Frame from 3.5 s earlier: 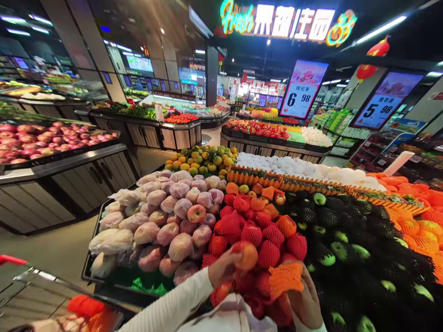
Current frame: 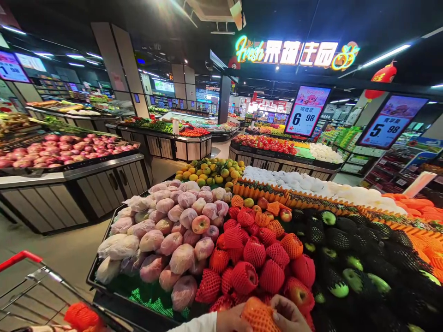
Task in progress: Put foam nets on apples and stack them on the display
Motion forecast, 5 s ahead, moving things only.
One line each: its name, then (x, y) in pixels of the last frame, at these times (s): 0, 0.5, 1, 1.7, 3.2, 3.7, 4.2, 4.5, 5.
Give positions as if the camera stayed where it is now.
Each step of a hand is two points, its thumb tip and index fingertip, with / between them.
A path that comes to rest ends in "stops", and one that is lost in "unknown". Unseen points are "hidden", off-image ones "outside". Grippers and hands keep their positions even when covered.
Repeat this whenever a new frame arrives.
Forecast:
orange foam net: (260, 316) (264, 312) (262, 311) (255, 325) hidden hidden hidden hidden hidden
dark red apple: hidden hidden hidden hidden hidden (284, 212) (267, 254) (247, 303) outside
orange foam net: hidden hidden hidden hidden hidden hidden (275, 233) (261, 291) outside
left hand: outside/(269, 314) (247, 303)/(263, 302) (251, 331)/(263, 311) outside/(261, 307) unknown

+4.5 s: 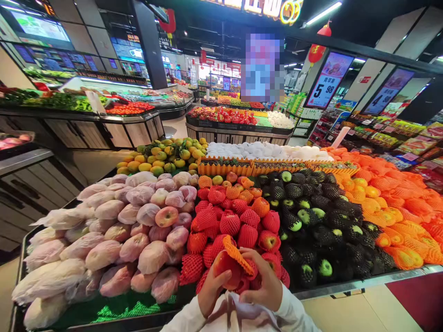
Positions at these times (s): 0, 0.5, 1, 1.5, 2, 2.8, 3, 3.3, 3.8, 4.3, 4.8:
dark red apple: (228, 268) (266, 276) (288, 283) (311, 290) (296, 275) (232, 263) (237, 270) (249, 275) (271, 282) (277, 257) (272, 253)
orange foam net: (238, 255) (264, 278) (313, 286) (322, 276) (325, 262) (244, 322) (249, 310) (265, 317) (279, 288) (284, 259) (278, 252)
left hand: (229, 269)/(232, 249) (268, 293)/(257, 259) (306, 306)/(285, 266) (308, 299)/(306, 269) (290, 280)/(297, 262) (222, 257)/(251, 257) (228, 263)/(252, 265) (245, 267)/(259, 274) (254, 266)/(271, 267) (266, 250)/(277, 245) (262, 244)/(272, 241)
right hand: (238, 302)/(238, 258) (276, 288)/(274, 273) (309, 272)/(302, 267) (319, 271)/(316, 269) (333, 243)/(325, 244) (239, 305)/(238, 298) (245, 292)/(247, 285) (262, 291)/(263, 284) (285, 269)/(277, 251) (304, 264)/(292, 244) (309, 249)/(298, 240)

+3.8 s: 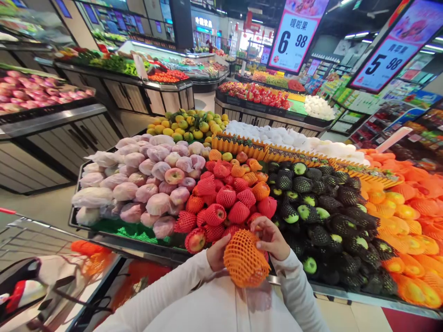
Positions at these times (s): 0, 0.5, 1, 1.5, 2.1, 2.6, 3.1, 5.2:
dark red apple: (242, 253) (255, 235) (253, 231) (259, 232) (257, 241) (242, 243) (243, 244) hidden
orange foam net: (246, 259) (261, 239) (259, 232) (269, 239) (258, 250) (243, 247) (243, 249) hidden
left hand: (230, 235)/(247, 242) (246, 226)/(259, 225) (245, 220)/(256, 221) (269, 251)/(254, 220) (257, 242)/(251, 244) (246, 223)/(241, 220) (244, 230)/(246, 227) (209, 202)/(214, 199)
right hand: (255, 245)/(255, 229) (278, 249)/(275, 229) (287, 237)/(278, 225) (261, 251)/(268, 220) (272, 248)/(261, 221) (250, 243)/(243, 226) (251, 239)/(249, 234) (251, 168)/(248, 159)

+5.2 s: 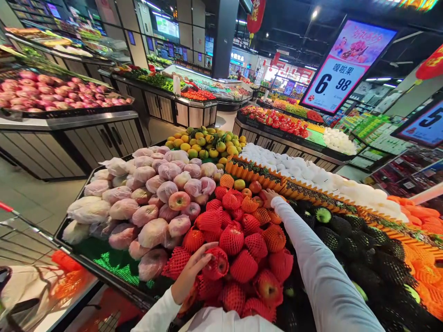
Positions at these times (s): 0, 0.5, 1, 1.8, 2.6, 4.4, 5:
red apple: hidden (267, 191) (255, 309) (261, 324) outside outside outside
left hand: (211, 254)/(218, 245) (216, 261)/(224, 252) (250, 311)/(255, 278) outside/(249, 287) outside outside outside
right hand: (264, 202)/(262, 191) (266, 198)/(271, 184) outside/(255, 282) outside outside outside/(267, 331) outside

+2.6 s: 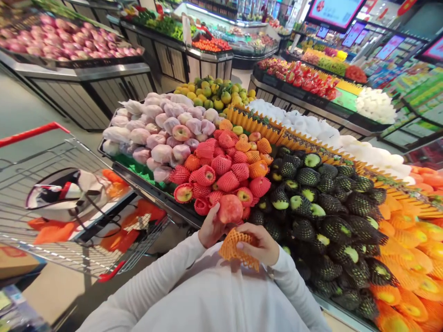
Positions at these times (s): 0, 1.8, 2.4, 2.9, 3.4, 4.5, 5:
red apple: (230, 209) (216, 207) (237, 226) (244, 230) (239, 214) (203, 209) (226, 164)
orange foam net: (239, 248) (212, 210) (242, 235) (249, 248) (238, 229) (203, 209) (226, 165)
left hand: (219, 204)/(239, 210) (203, 213)/(221, 201) (236, 233)/(240, 212) (250, 245)/(251, 221) (230, 219)/(226, 219) (205, 197)/(217, 209) (222, 163)/(227, 160)
right hand: (237, 247)/(234, 238) (224, 208)/(227, 195) (231, 244)/(243, 211) (241, 252)/(248, 214) (228, 230)/(243, 206) (191, 227)/(212, 196) (232, 198)/(239, 187)

